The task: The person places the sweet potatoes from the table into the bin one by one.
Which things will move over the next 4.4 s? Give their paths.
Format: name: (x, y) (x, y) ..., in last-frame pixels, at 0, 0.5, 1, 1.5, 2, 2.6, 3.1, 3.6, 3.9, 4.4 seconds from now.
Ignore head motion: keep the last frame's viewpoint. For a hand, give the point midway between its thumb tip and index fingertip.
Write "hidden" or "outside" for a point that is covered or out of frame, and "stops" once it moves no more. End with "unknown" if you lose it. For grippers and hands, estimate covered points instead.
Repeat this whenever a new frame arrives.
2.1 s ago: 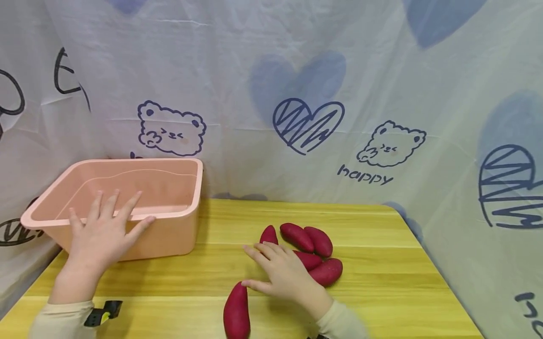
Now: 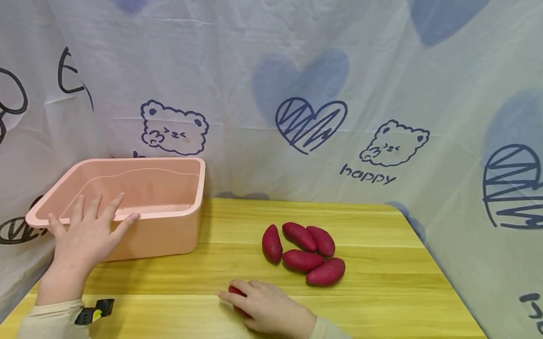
dark red sweet potato: (243, 304) (243, 300) (242, 286) (239, 271) (233, 261) (222, 250) (213, 237) (206, 229) (201, 223) (193, 211)
right hand: (228, 296) (227, 293) (228, 281) (227, 267) (221, 259) (210, 249) (203, 236) (197, 229) (193, 224) (186, 212)

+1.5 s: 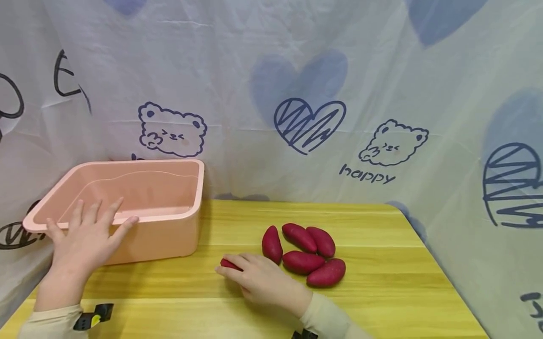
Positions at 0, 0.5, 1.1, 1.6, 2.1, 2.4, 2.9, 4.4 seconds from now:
dark red sweet potato: (239, 273) (233, 263) (221, 252) (212, 239) (206, 231) (200, 226) (192, 213) (162, 180)
right hand: (227, 269) (220, 261) (210, 252) (203, 239) (197, 232) (192, 226) (185, 215) (158, 184)

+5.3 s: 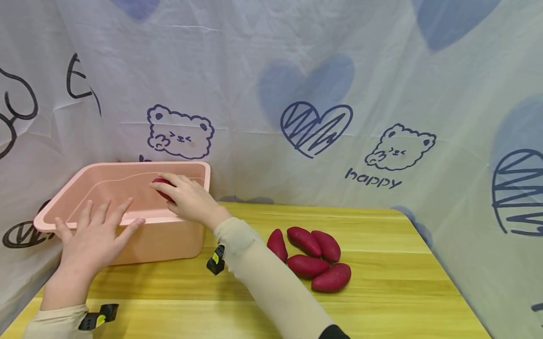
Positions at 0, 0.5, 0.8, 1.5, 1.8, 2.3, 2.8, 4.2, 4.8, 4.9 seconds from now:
dark red sweet potato: (167, 190) (167, 190) (174, 204) (185, 209) stops
right hand: (163, 191) (164, 191) (164, 191) (167, 190) (172, 188) (183, 189) (198, 194) (237, 214) (245, 224) (245, 225)

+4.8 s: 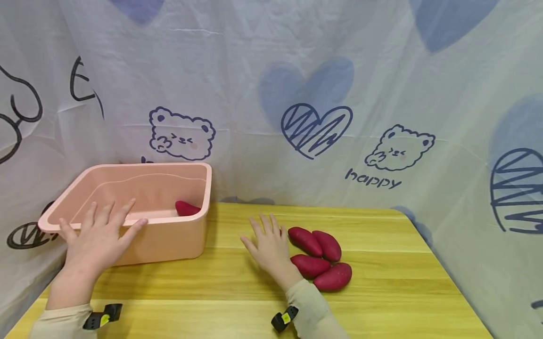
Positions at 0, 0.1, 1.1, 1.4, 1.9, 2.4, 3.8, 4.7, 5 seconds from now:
dark red sweet potato: hidden hidden hidden (276, 248) (273, 247) (271, 243) (266, 230) (255, 215) (247, 207)
right hand: (246, 224) (247, 225) (255, 236) (256, 238) (258, 237) (256, 234) (253, 223) (242, 209) (235, 205)

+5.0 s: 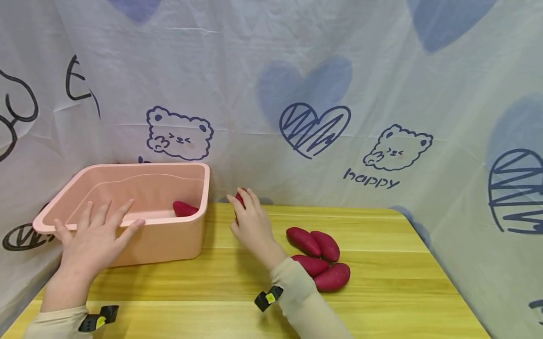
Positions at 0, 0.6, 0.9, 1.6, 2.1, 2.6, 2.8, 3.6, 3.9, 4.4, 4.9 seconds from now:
dark red sweet potato: (245, 207) (234, 196) (223, 192) (203, 185) (188, 182) (182, 184) (176, 187) (176, 192) (177, 207) (169, 218) hidden
right hand: (233, 205) (222, 196) (211, 193) (194, 187) (178, 183) (173, 186) (169, 189) (170, 191) (171, 191) (171, 191) (175, 187)

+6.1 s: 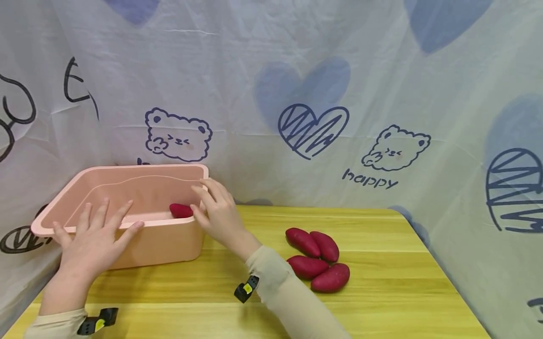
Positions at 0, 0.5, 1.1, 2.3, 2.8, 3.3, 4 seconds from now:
right hand: (195, 195) (204, 204) (217, 225) (265, 255) (285, 257) (300, 257) (312, 266)

